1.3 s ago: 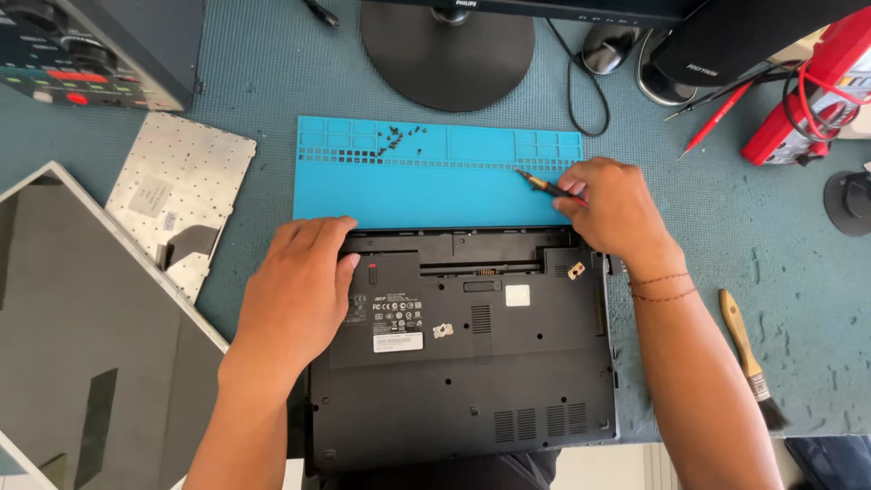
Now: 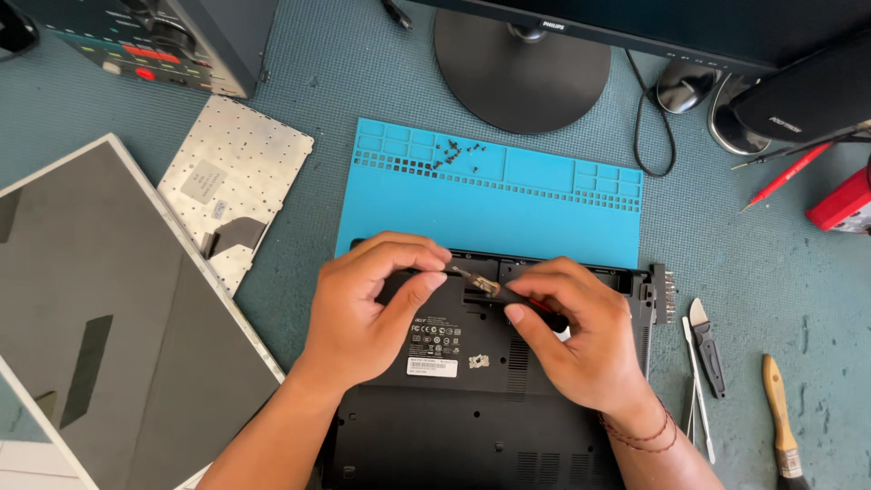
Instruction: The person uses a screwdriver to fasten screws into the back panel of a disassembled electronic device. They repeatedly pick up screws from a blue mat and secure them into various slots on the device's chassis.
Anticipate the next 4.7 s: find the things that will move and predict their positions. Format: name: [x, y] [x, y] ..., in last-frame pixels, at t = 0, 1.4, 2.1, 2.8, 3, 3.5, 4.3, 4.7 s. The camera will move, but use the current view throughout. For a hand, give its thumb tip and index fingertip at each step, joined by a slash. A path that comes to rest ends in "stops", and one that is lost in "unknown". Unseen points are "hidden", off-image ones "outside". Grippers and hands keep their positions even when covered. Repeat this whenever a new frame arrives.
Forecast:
black and red screwdriver: [512, 295] [528, 261] [412, 231] [405, 235] [389, 240] [386, 249] [394, 240] [397, 240]
left hand: [438, 270]/[441, 269] [410, 302]/[396, 258] [447, 364]/[421, 300] stops
right hand: [511, 304]/[512, 294] [547, 277]/[597, 250] [411, 232]/[414, 207] [373, 230]/[417, 230] [400, 245]/[391, 222] [390, 258]/[406, 246] [385, 243]/[426, 239] [388, 247]/[428, 242]

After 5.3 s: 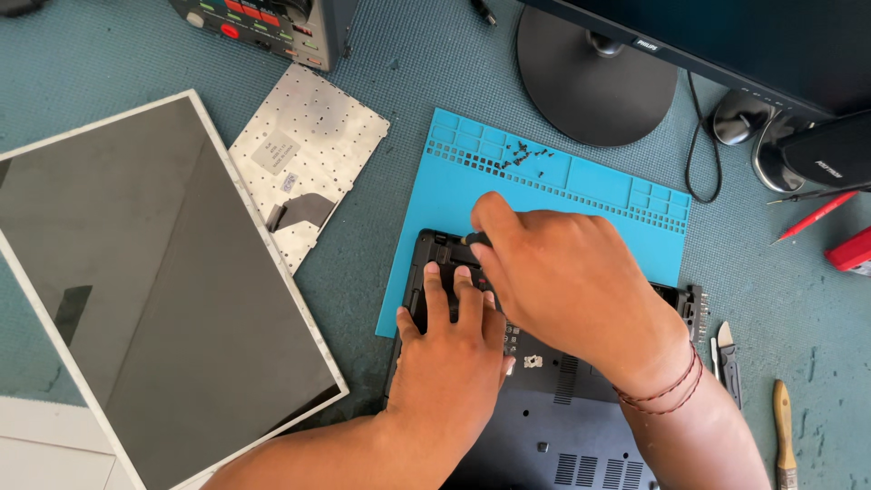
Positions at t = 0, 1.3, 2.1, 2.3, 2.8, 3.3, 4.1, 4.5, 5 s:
black and red screwdriver: [479, 240] [481, 237] [544, 235] [621, 294] [656, 337] [670, 336] [626, 333] [646, 290] [628, 264]
left hand: [502, 357]/[483, 298] [505, 358]/[484, 295] [509, 349]/[482, 282] [519, 312]/[504, 273] [609, 330]/[613, 323] [586, 295]/[597, 290] [560, 321]/[558, 303] [531, 412]/[546, 324] [534, 404]/[529, 322]
right hand: [488, 250]/[503, 238] [492, 247]/[503, 238] [533, 241]/[544, 230] [643, 306]/[647, 292] [650, 346]/[663, 337] [702, 355]/[707, 345] [653, 333]/[650, 332] [649, 306]/[658, 291] [626, 264]/[653, 231]

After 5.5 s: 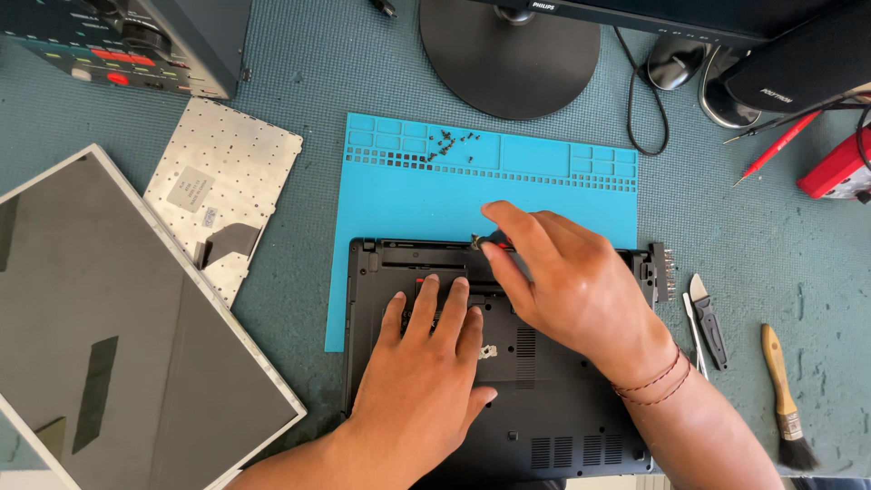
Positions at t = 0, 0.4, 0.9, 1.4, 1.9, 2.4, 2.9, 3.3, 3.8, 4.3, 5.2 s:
left hand: [491, 392]/[470, 309] [490, 392]/[469, 311] [488, 388]/[470, 310] [489, 387]/[470, 312] [489, 387]/[470, 312] [490, 387]/[469, 312] [445, 262]/[449, 247] [450, 239]/[458, 256] stops
right hand: [493, 242]/[491, 212] [495, 258]/[484, 218] [497, 256]/[513, 244] [483, 230]/[542, 238] [475, 228]/[526, 237] [508, 255]/[498, 230] [491, 224]/[526, 229] [507, 244]/[511, 240] [483, 235]/[520, 220] [496, 255]/[523, 246] [486, 245]/[513, 232]

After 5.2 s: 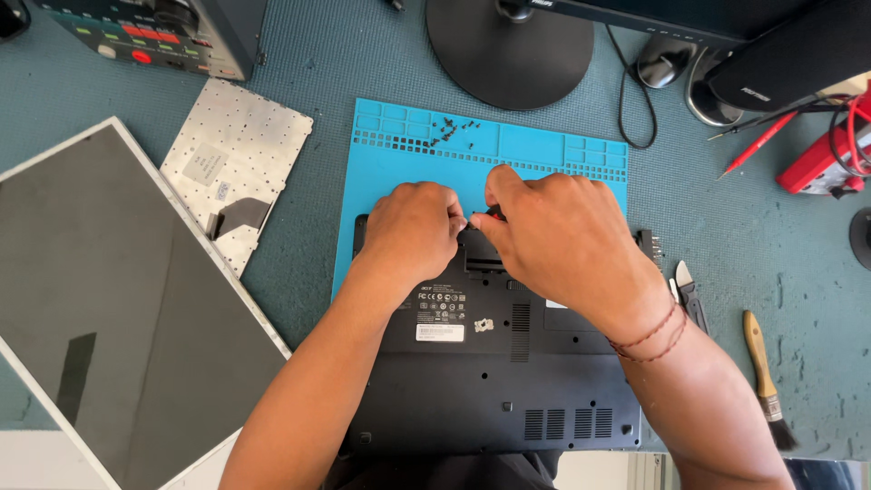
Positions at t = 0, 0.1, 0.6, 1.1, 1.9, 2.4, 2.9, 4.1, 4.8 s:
black and red screwdriver: [493, 212] [498, 210] [579, 237] [570, 268] [551, 245] [568, 224] [566, 197] [477, 146] [537, 195]
left hand: [452, 221]/[455, 231] [454, 222]/[453, 230] [461, 261]/[458, 219] [518, 277]/[524, 270] [497, 255]/[494, 228] [396, 236]/[372, 220] [403, 215]/[387, 209] [377, 193]/[369, 182] [447, 218]/[438, 167]
right hand: [485, 220]/[511, 209] [484, 216]/[512, 204] [582, 237]/[591, 234] [580, 279]/[585, 265] [569, 253]/[571, 240] [572, 233]/[581, 219] [568, 205]/[568, 186] [482, 152]/[473, 139] [558, 199]/[541, 186]

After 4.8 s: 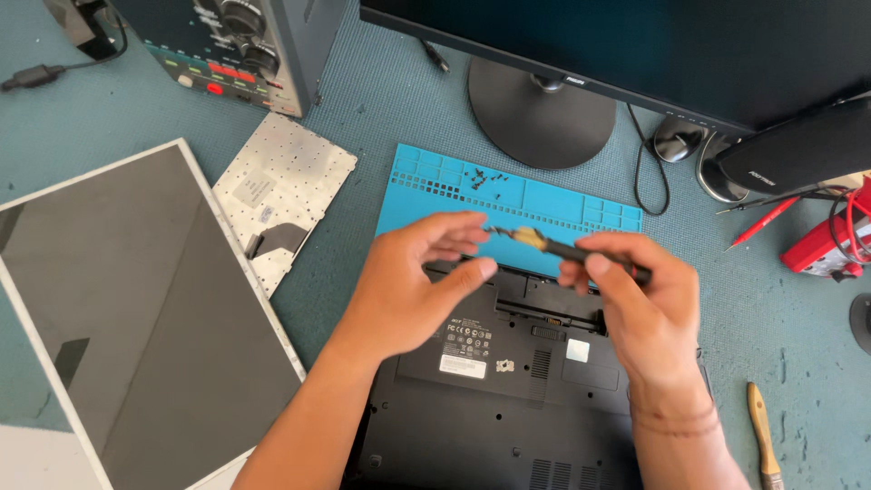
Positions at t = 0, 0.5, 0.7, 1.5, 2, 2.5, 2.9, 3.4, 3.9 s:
black and red screwdriver: [572, 253] [603, 314] [606, 314] [599, 307] [572, 285] [585, 301] [582, 304] stops
left hand: [490, 267]/[483, 219] [541, 306]/[535, 286] [538, 301]/[528, 285] [529, 294]/[531, 281] [501, 257]/[505, 251] [505, 280]/[512, 275] [501, 281]/[508, 276] [500, 280]/[508, 278] [504, 286]/[510, 285]
right hand: [591, 259]/[576, 246] [618, 328]/[609, 306] [618, 332]/[608, 309] [618, 321]/[600, 300] [590, 296]/[580, 280] [599, 303]/[596, 296] [595, 306]/[593, 299] stops

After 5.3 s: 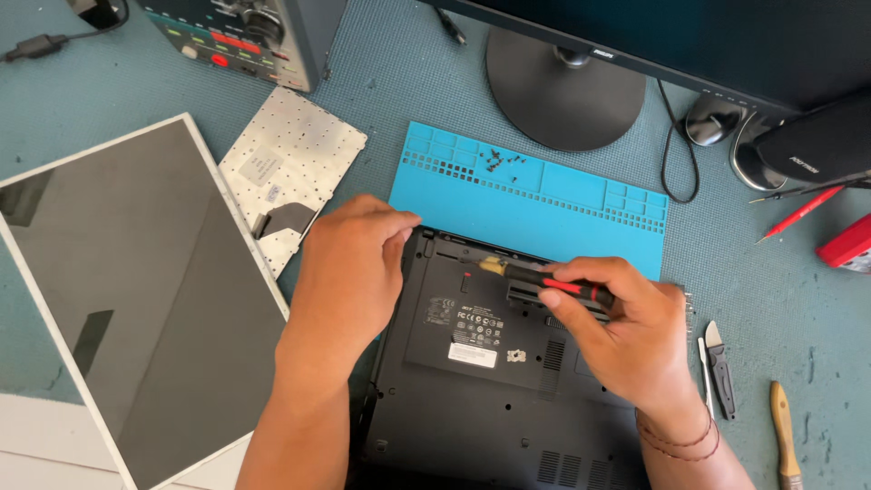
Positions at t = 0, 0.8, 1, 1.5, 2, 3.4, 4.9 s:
black and red screwdriver: [542, 279] [428, 199] [417, 206] [421, 223] [418, 229] [405, 234] [407, 230]
left hand: [396, 231]/[420, 224] [384, 242]/[404, 242] [392, 239]/[403, 241] [390, 239]/[400, 250] [390, 241]/[410, 242] [393, 248]/[409, 233] [390, 244]/[407, 234]
right hand: [547, 291]/[562, 277] [422, 206]/[415, 168] [417, 217]/[395, 178] [389, 227]/[448, 227] [399, 231]/[456, 236] [415, 246]/[411, 209] [415, 238]/[425, 211]

